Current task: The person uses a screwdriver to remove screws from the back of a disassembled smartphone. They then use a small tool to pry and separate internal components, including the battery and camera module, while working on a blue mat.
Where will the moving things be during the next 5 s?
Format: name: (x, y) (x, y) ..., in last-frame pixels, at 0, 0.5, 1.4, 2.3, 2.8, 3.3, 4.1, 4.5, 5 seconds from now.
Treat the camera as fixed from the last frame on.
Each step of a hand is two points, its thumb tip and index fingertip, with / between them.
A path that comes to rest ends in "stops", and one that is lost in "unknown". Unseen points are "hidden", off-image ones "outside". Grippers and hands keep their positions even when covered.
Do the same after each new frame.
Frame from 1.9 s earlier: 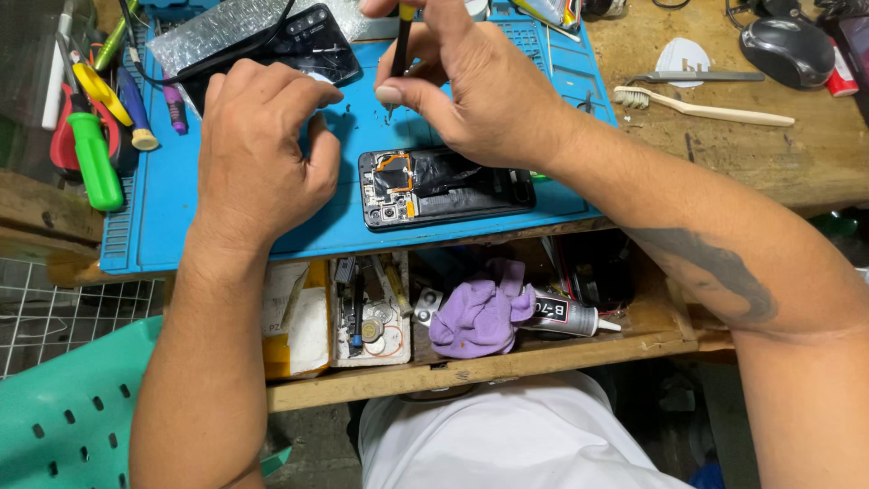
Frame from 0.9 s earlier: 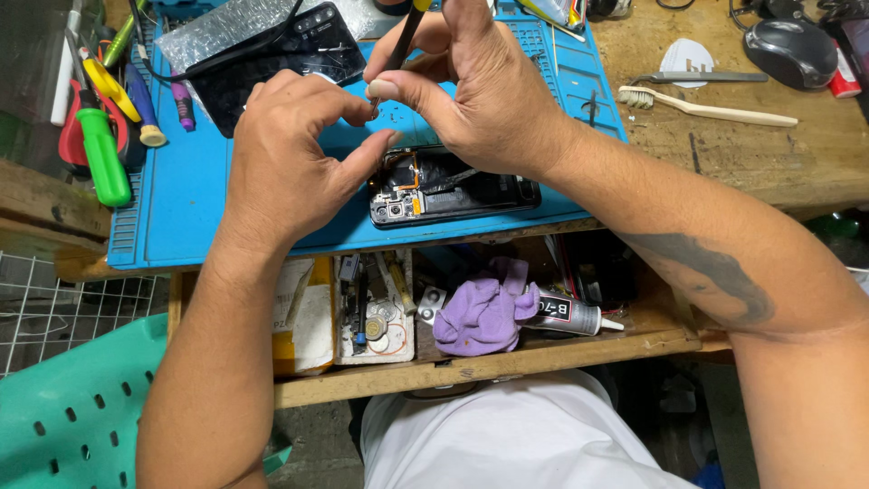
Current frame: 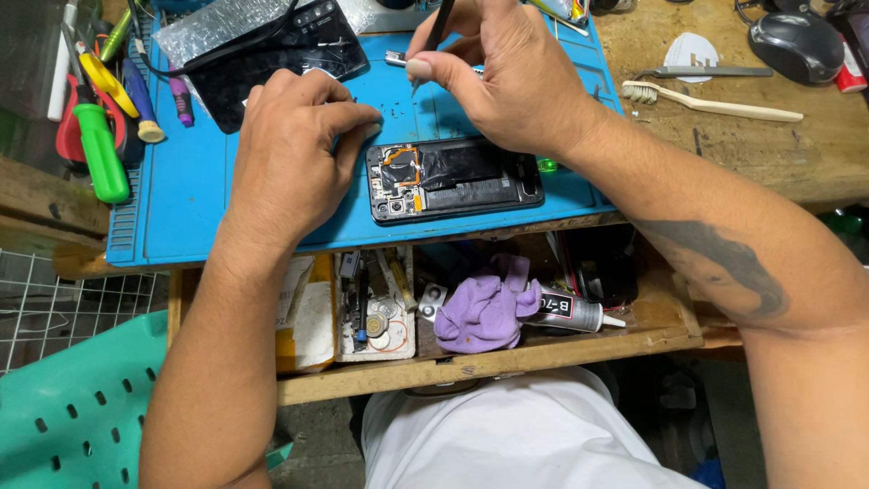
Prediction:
black precision screwdriver with yellow cap: (437, 30) (421, 44) (435, 40) (436, 54) (436, 61) (432, 65) (549, 64) (579, 104) (575, 105)
left hand: (372, 128)/(375, 118) (367, 124)/(377, 109) (386, 125)/(374, 121) (389, 126)/(377, 125) (389, 126)/(378, 128) (385, 130)/(382, 129) (427, 202)/(404, 126) (427, 229)/(415, 147) (427, 230)/(415, 147)
right hand: (426, 60)/outside (411, 80)/(411, 8) (420, 78)/outside (411, 91)/(443, 15) (409, 97)/(442, 26) (406, 99)/(435, 31) (517, 91)/(553, 21) (553, 125)/(588, 63) (549, 126)/(581, 64)

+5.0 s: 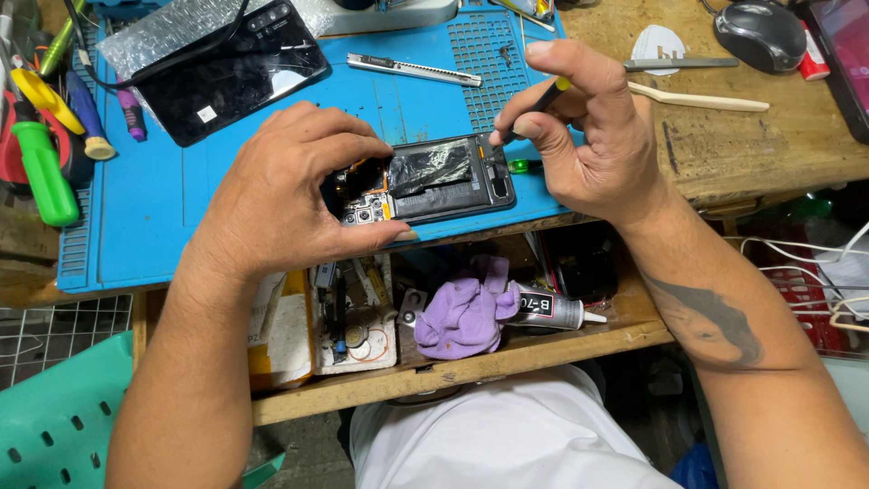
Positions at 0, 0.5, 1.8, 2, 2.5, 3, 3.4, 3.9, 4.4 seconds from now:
black precision screwdriver with yellow cap: (540, 105) (539, 109) (533, 107) (528, 104) (527, 106) (528, 106) (568, 96) (576, 96) (557, 101)
opened smartphone with exposed internals: (425, 182) (428, 184) (428, 185) (430, 182) (429, 182) (430, 180) (430, 182) (453, 169) (453, 169)
left hand: (401, 236)/(383, 153) (402, 234)/(387, 153) (401, 235)/(383, 154) (399, 231)/(385, 154) (399, 231)/(385, 155) (400, 229)/(385, 151) (403, 234)/(386, 153) (493, 255)/(473, 152) (511, 263)/(520, 187)
right hand: (516, 126)/(543, 62) (512, 126)/(536, 68) (478, 140)/(520, 73) (500, 120)/(517, 66) (489, 133)/(521, 71) (497, 128)/(518, 64) (531, 124)/(597, 37) (536, 118)/(593, 41) (524, 125)/(571, 56)

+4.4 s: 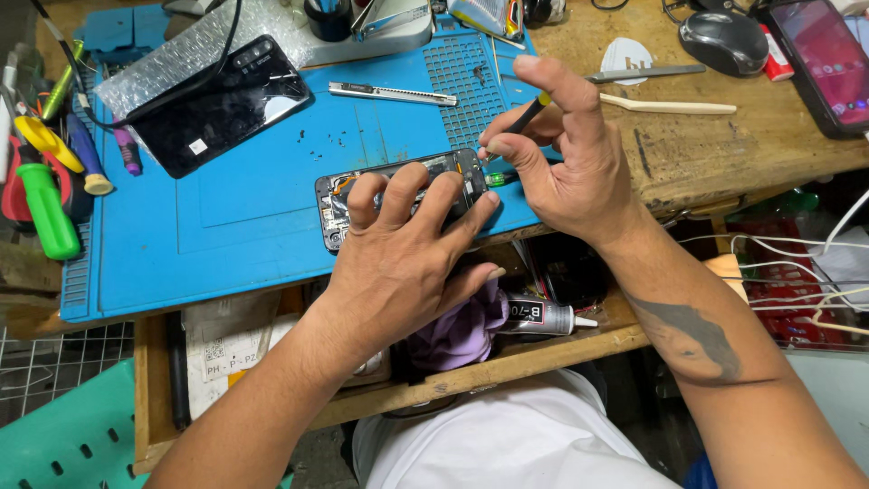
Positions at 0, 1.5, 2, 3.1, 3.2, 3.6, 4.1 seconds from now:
black precision screwdriver with yellow cap: (521, 121) (520, 123) (555, 152) (538, 177) stops
left hand: (488, 276)/(492, 202) (487, 281)/(494, 202) (472, 269)/(442, 185) (480, 280)/(470, 222) stops
right hand: (492, 144)/(531, 78) (493, 145)/(529, 79) (534, 172)/(570, 101) (523, 196)/(551, 136) stops

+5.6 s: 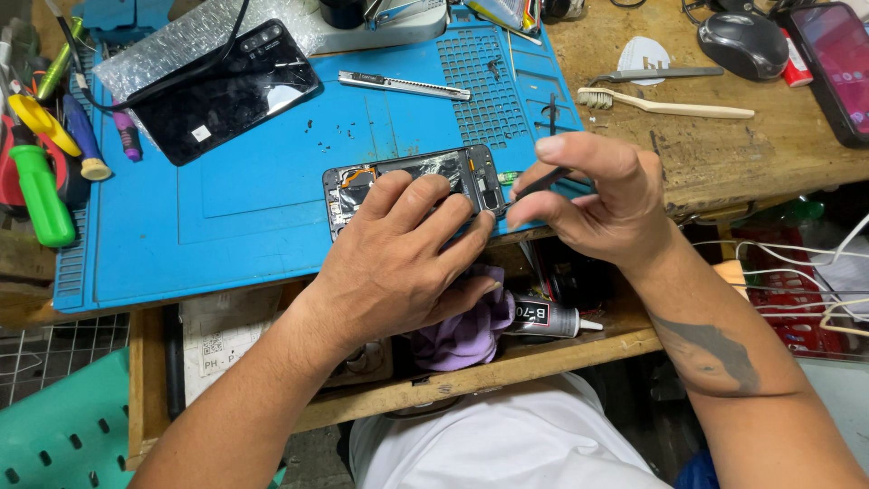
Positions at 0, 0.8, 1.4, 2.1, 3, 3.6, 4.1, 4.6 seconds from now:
black precision screwdriver with yellow cap: (542, 182) (538, 174) (526, 167) (539, 165) (551, 170) (543, 188) (553, 172) (545, 174)
left hand: (492, 280)/(485, 217) (436, 220)/(413, 155) (432, 231)/(407, 160) (436, 229)/(411, 156) (436, 236)/(414, 150) (433, 240)/(411, 147) (429, 237)/(403, 148) (429, 237)/(403, 148)
right hand: (515, 214)/(552, 147) (507, 193)/(527, 144) (512, 203)/(525, 133) (503, 201)/(527, 120) (524, 189)/(552, 135) (520, 209)/(552, 159) (536, 191)/(560, 125) (526, 188)/(546, 134)

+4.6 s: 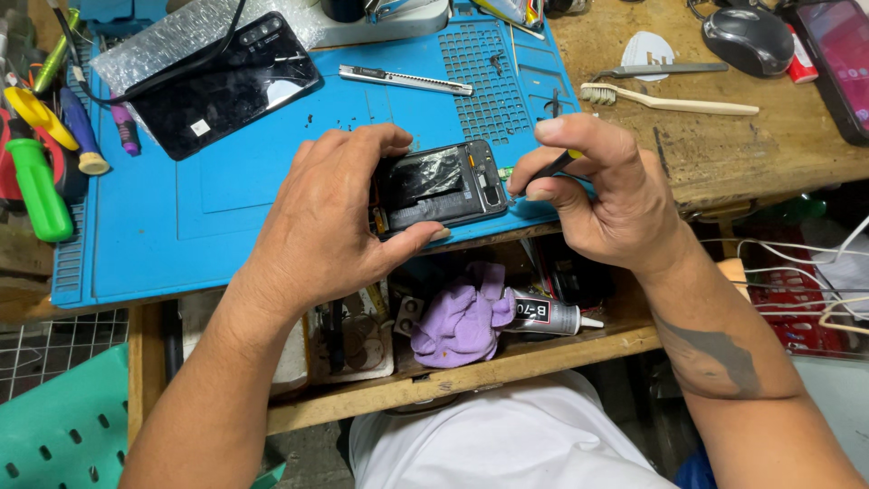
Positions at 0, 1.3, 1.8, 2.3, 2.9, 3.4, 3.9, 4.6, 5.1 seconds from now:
black precision screwdriver with yellow cap: (549, 168) (531, 167) (528, 229) (577, 179) (333, 66) (323, 93) (369, 97) (442, 133) (470, 119)
opened smartphone with exposed internals: (424, 187) (421, 186) (425, 188) (410, 200) stops
left hand: (432, 232)/(406, 142) (433, 228)/(404, 141) (435, 230)/(405, 136) (238, 106)/(240, 73) (255, 149)/(275, 128) (276, 155)/(282, 142) (327, 167)/(301, 152) (387, 186)/(371, 183) (414, 221)/(385, 163)
right hand: (529, 182)/(549, 128) (507, 189)/(521, 134) (544, 235)/(508, 206) (535, 172)/(536, 145) (320, 88)/(324, 65) (308, 114)/(318, 93) (355, 115)/(351, 83) (426, 149)/(431, 116) (456, 137)/(466, 78)

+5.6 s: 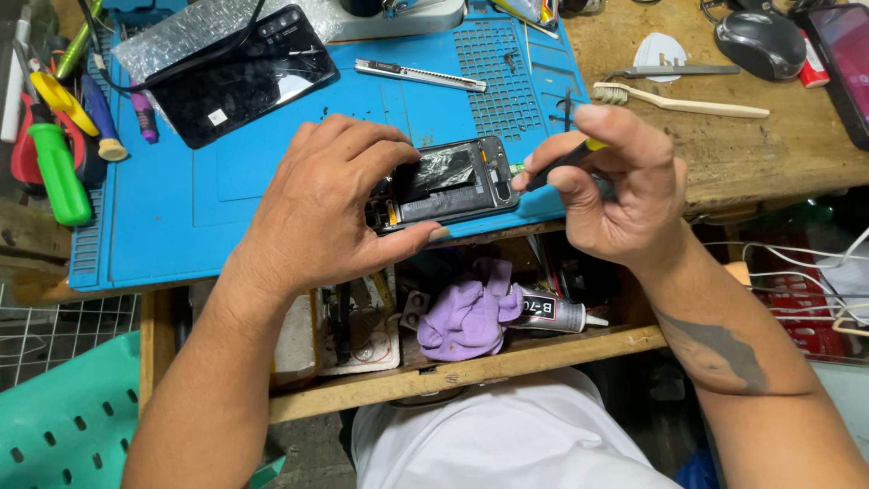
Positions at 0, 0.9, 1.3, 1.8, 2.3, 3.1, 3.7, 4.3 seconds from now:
black precision screwdriver with yellow cap: (562, 163) (544, 169) (541, 167) (545, 170) (548, 163) (550, 165) (578, 141) (611, 118)
left hand: (431, 232)/(409, 158) (429, 230)/(409, 155) (428, 226)/(411, 135) (427, 225)/(411, 137) (426, 227)/(412, 137) (428, 231)/(414, 137) (427, 229)/(413, 134) (430, 236)/(419, 106)
right hand: (552, 182)/(588, 113) (523, 185)/(552, 128) (517, 210)/(557, 124) (509, 203)/(547, 143) (513, 185)/(547, 122) (527, 184)/(558, 118) (548, 164)/(608, 101) (575, 136)/(655, 69)

